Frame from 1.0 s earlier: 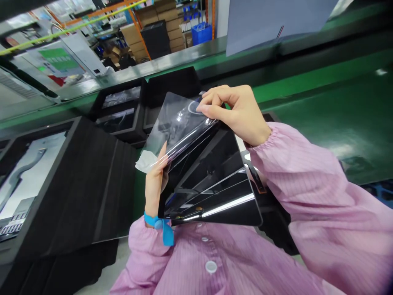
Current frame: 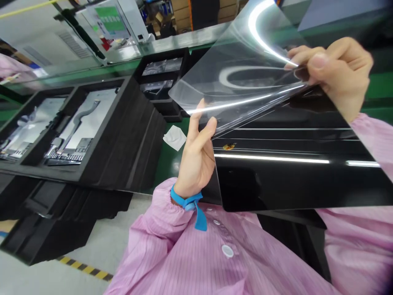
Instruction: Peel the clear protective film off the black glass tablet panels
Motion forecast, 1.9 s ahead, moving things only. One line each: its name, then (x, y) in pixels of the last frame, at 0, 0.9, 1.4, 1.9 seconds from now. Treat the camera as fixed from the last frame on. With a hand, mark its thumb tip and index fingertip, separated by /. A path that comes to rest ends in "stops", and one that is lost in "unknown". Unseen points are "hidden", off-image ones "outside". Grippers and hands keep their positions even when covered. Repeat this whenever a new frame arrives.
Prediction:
black glass tablet panel: (286, 143) (188, 147) outside hidden
black foam tray: hidden hidden (70, 64) (43, 134)
left hand: (213, 121)/(211, 96) (121, 145)/(116, 124) unknown

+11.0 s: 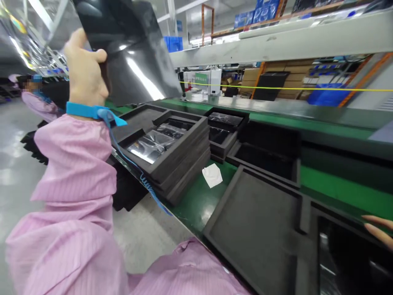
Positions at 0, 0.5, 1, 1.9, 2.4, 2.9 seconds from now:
black glass tablet panel: hidden (172, 135) (189, 138) stops
black glass tablet panel: (353, 262) (364, 284) outside (326, 249) (358, 251) (284, 228)

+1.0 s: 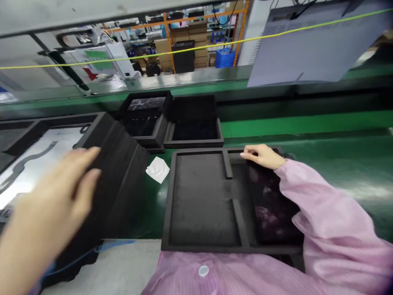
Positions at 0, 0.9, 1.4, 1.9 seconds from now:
black glass tablet panel: (273, 201) (236, 187) (246, 180) (212, 188)
left hand: (122, 182)/(122, 155) (199, 186)/(188, 156) (191, 193)/(179, 151) (176, 187)/(170, 156)
right hand: (239, 153)/(248, 158) (253, 155)/(255, 161) unknown

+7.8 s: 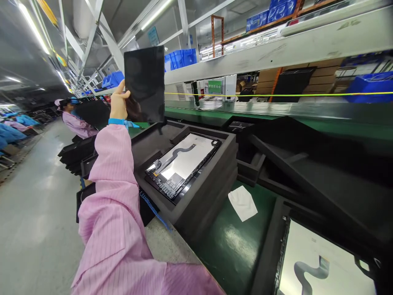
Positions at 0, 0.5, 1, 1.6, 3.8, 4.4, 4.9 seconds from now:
black glass tablet panel: (145, 84) (148, 107) (153, 141) stops
black glass tablet panel: (325, 266) (325, 266) outside hidden hidden outside hidden

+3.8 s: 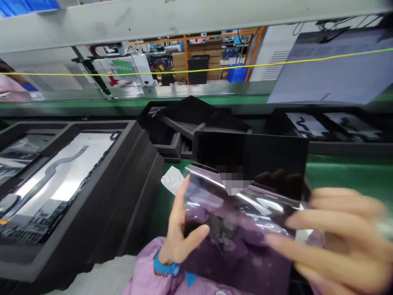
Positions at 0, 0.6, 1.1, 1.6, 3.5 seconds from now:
black glass tablet panel: (246, 209) (232, 216) (247, 222) (240, 213) outside
clear protective film: hidden (211, 218) (218, 161) (210, 159) hidden
left hand: (206, 222)/(186, 180) (192, 220)/(177, 178) (185, 179)/(184, 166) (188, 181)/(188, 166) outside

